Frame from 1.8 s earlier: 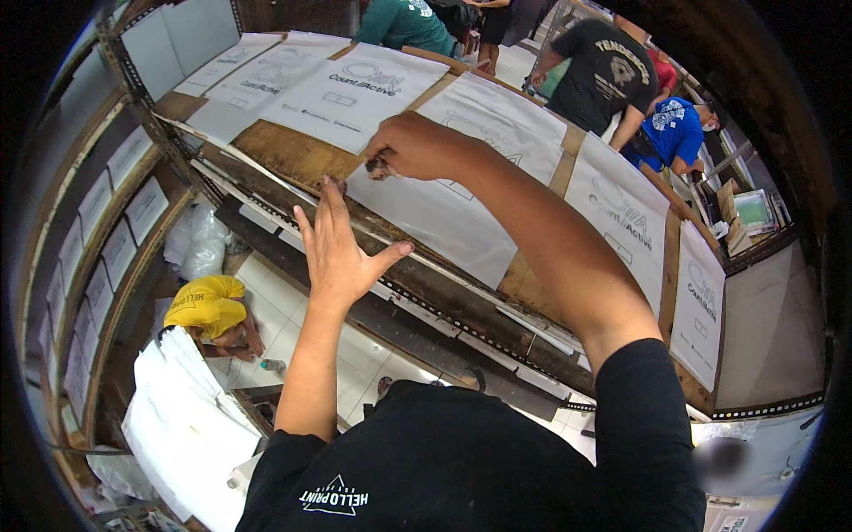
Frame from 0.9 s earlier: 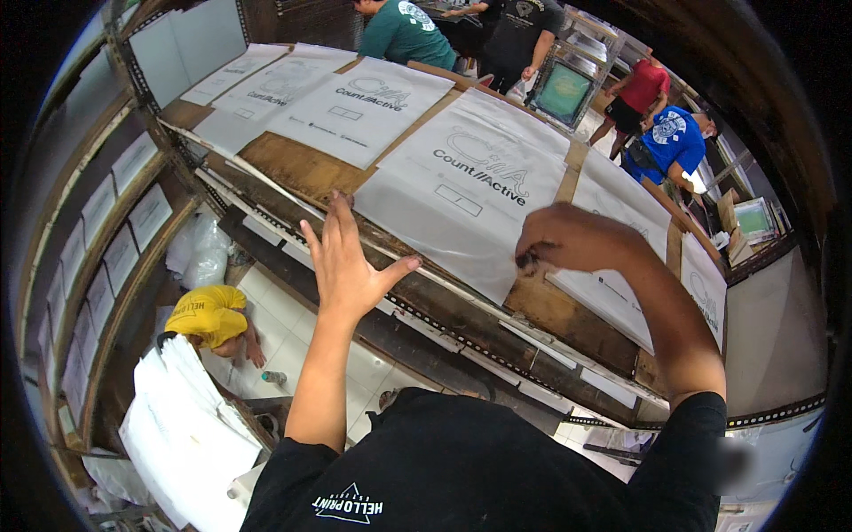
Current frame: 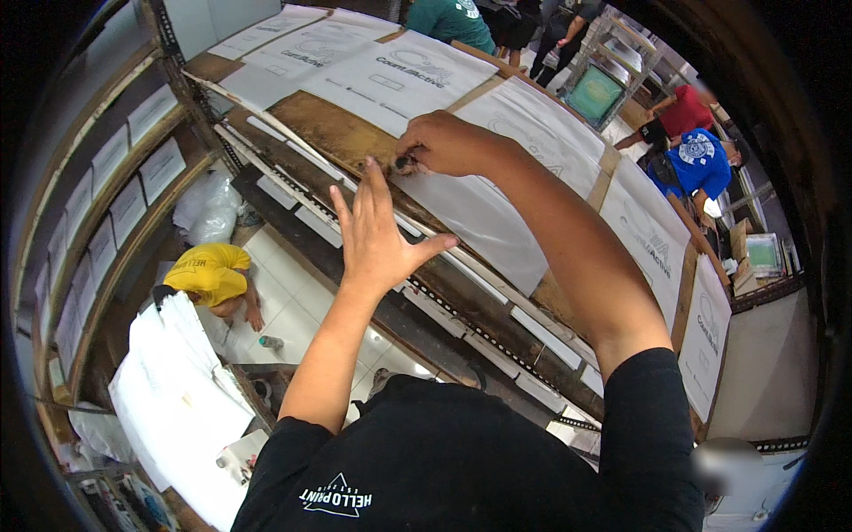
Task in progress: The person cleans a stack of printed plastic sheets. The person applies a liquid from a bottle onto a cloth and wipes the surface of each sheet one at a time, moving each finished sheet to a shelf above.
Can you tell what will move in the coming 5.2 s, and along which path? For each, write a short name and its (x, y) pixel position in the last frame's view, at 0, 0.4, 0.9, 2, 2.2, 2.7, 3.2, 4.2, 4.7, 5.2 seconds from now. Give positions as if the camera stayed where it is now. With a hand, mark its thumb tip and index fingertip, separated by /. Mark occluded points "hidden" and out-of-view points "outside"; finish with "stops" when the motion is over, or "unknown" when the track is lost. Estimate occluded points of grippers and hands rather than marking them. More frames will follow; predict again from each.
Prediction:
ink-stained beige cloth: (406, 164) (487, 240) (507, 204) (530, 250) (548, 266) (425, 158) (524, 231) (418, 181) (562, 308) (619, 400)
right hand: (415, 159)/(405, 154) (498, 234)/(486, 239) (519, 198)/(504, 197) (544, 247)/(530, 248) (566, 264)/(553, 265) (432, 153)/(425, 154) (542, 230)/(522, 228) (428, 174)/(416, 180) (581, 304)/(559, 299) (629, 408)/(627, 393)

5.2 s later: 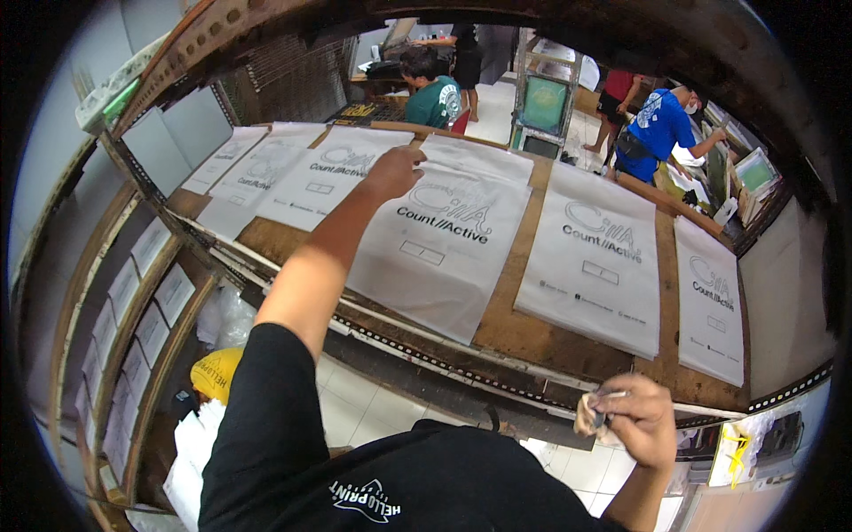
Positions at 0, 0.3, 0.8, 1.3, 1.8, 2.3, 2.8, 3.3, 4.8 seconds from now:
ink-stained beige cloth: (591, 416) (617, 446) (601, 424) (573, 414) (553, 417) (512, 413) (478, 406) (474, 408) (490, 433)
printed plastic sheet: (439, 233) (450, 236) (416, 169) (305, 189) (272, 194) (221, 205) (179, 221) (136, 251) (241, 192)
left hand: (421, 176)/(421, 160) (451, 173)/(456, 165) (345, 122)/(341, 121) (245, 150)/(245, 155) (212, 166)/(213, 165) (171, 182)/(171, 176) (132, 197)/(128, 194) (82, 220)/(80, 214) (271, 144)/(267, 132)
right hand: (609, 421)/(597, 407) (629, 445)/(624, 433) (612, 423)/(608, 410) (586, 410)/(581, 396) (565, 415)/(561, 400) (524, 408)/(519, 397) (489, 402)/(483, 390) (488, 401)/(477, 391) (503, 436)/(502, 427)

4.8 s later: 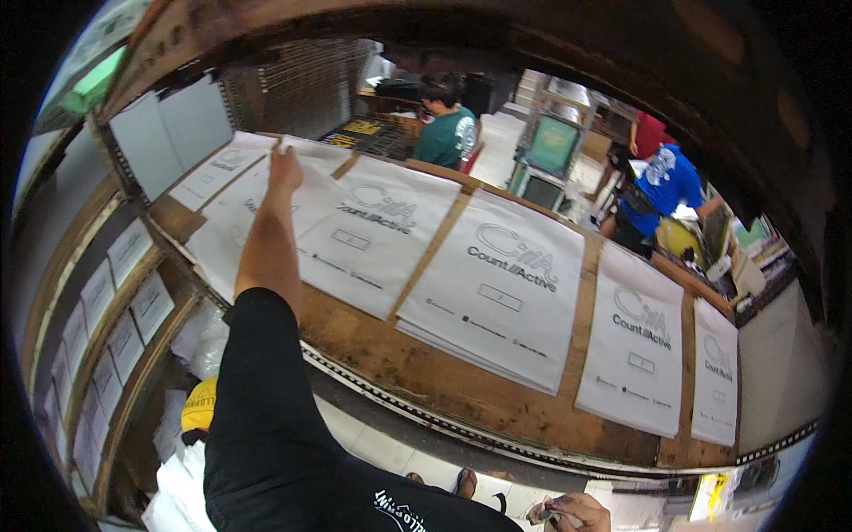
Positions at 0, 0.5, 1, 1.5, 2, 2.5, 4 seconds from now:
ink-stained beige cloth: (542, 513) (528, 513) (552, 515) (588, 514) (611, 514) (621, 505) (435, 363)
printed plastic sheet: (503, 283) (503, 283) (503, 283) (513, 286) (525, 294) (512, 343) (495, 359)
left hand: (292, 162)/(290, 147) (471, 268)/(475, 254) (473, 348)/(476, 340) (452, 345)/(465, 335) (462, 345)/(467, 334) (452, 408)/(462, 399) (428, 386)/(380, 353)
right hand: (555, 516)/(552, 507) (546, 521)/(537, 506) (569, 519)/(562, 508) (604, 520)/(601, 507) (624, 515)/(621, 505) (638, 504)/(632, 495) (450, 360)/(435, 361)

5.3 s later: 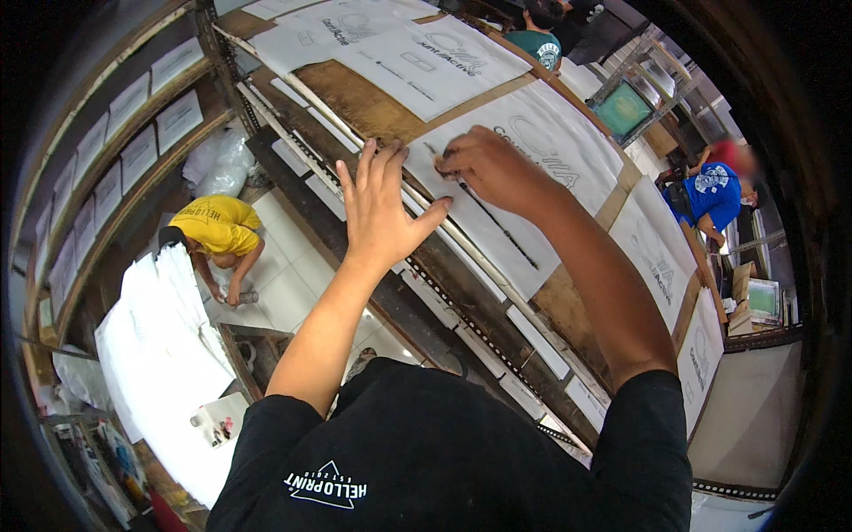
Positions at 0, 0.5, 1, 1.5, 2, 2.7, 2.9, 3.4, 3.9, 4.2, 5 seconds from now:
ink-stained beige cloth: (446, 166) (526, 251) (528, 221) (507, 208) (509, 237) (428, 141) (423, 149) (520, 245) (431, 150) (433, 166) (483, 174)
right hand: (459, 174)/(443, 168) (540, 262)/(519, 252) (533, 210)/(522, 196) (522, 202)/(508, 192) (529, 250)/(511, 242) (439, 134)/(427, 126) (443, 157)/(432, 146) (540, 262)/(533, 257) (449, 152)/(437, 140) (446, 169)/(437, 164) (502, 178)/(495, 172)

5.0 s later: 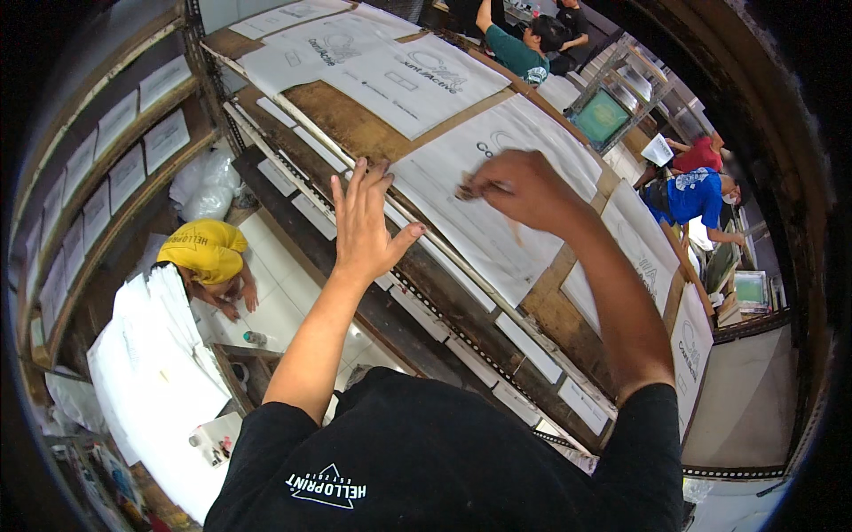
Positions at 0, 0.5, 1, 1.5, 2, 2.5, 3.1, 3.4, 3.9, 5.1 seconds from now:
ink-stained beige cloth: (467, 189) (439, 191) (539, 291) (543, 305) (488, 325) (503, 340) (469, 320) (473, 316) (478, 328) (396, 313)
left hand: (429, 228)/(388, 177) (430, 235)/(388, 180) (425, 232)/(385, 176) (488, 368)/(465, 289) (451, 338)/(454, 326) (441, 347)/(444, 332) (402, 292)/(418, 275) (422, 328)/(412, 289) (450, 315)/(451, 306) (390, 346)/(370, 306)
right hand: (484, 192)/(478, 186) (454, 191)/(447, 188) (554, 288)/(548, 285) (563, 300)/(552, 266) (511, 339)/(523, 303) (524, 354)/(530, 314) (514, 330)/(499, 309) (518, 322)/(516, 300) (488, 335)/(491, 310) (411, 328)/(403, 305)

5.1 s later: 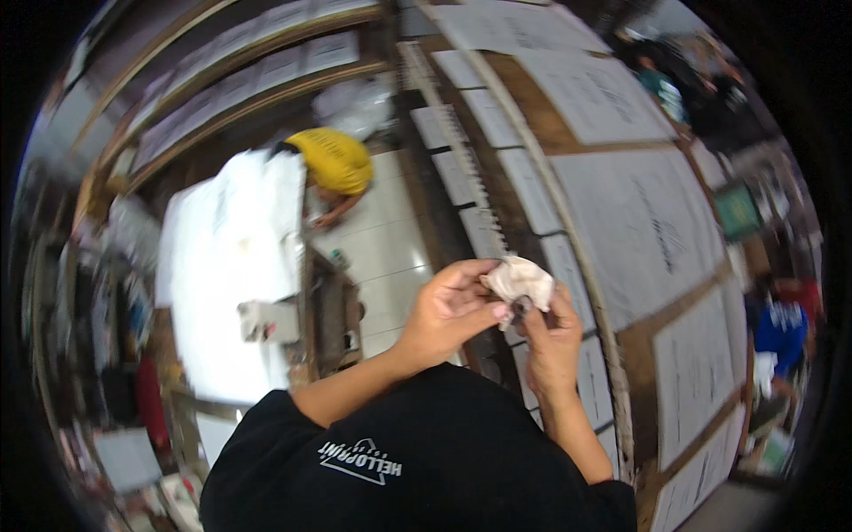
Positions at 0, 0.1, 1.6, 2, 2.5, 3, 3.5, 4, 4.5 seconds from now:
ink-stained beige cloth: (519, 283) (500, 294) (490, 284) (520, 299) (532, 295) (521, 299) (489, 299) (473, 305) (514, 349)
translucent plastic bottle: (269, 322) (269, 322) (374, 306) (416, 318) (448, 290) (445, 272) (404, 275) (344, 305) (269, 323)
left hand: (500, 308)/(500, 265) (481, 314)/(475, 280) (380, 335)/(327, 283) (424, 349)/(398, 271) (441, 324)/(445, 242) (445, 309)/(490, 235) (418, 306)/(445, 239) (351, 320)/(319, 308) (272, 322)/(243, 331)
right hand: (524, 303)/(526, 280) (505, 306)/(503, 277) (491, 294)/(488, 267) (519, 315)/(518, 286) (530, 301)/(526, 278) (521, 305)/(518, 285) (491, 299)/(481, 287) (480, 300)/(466, 291) (524, 354)/(515, 321)

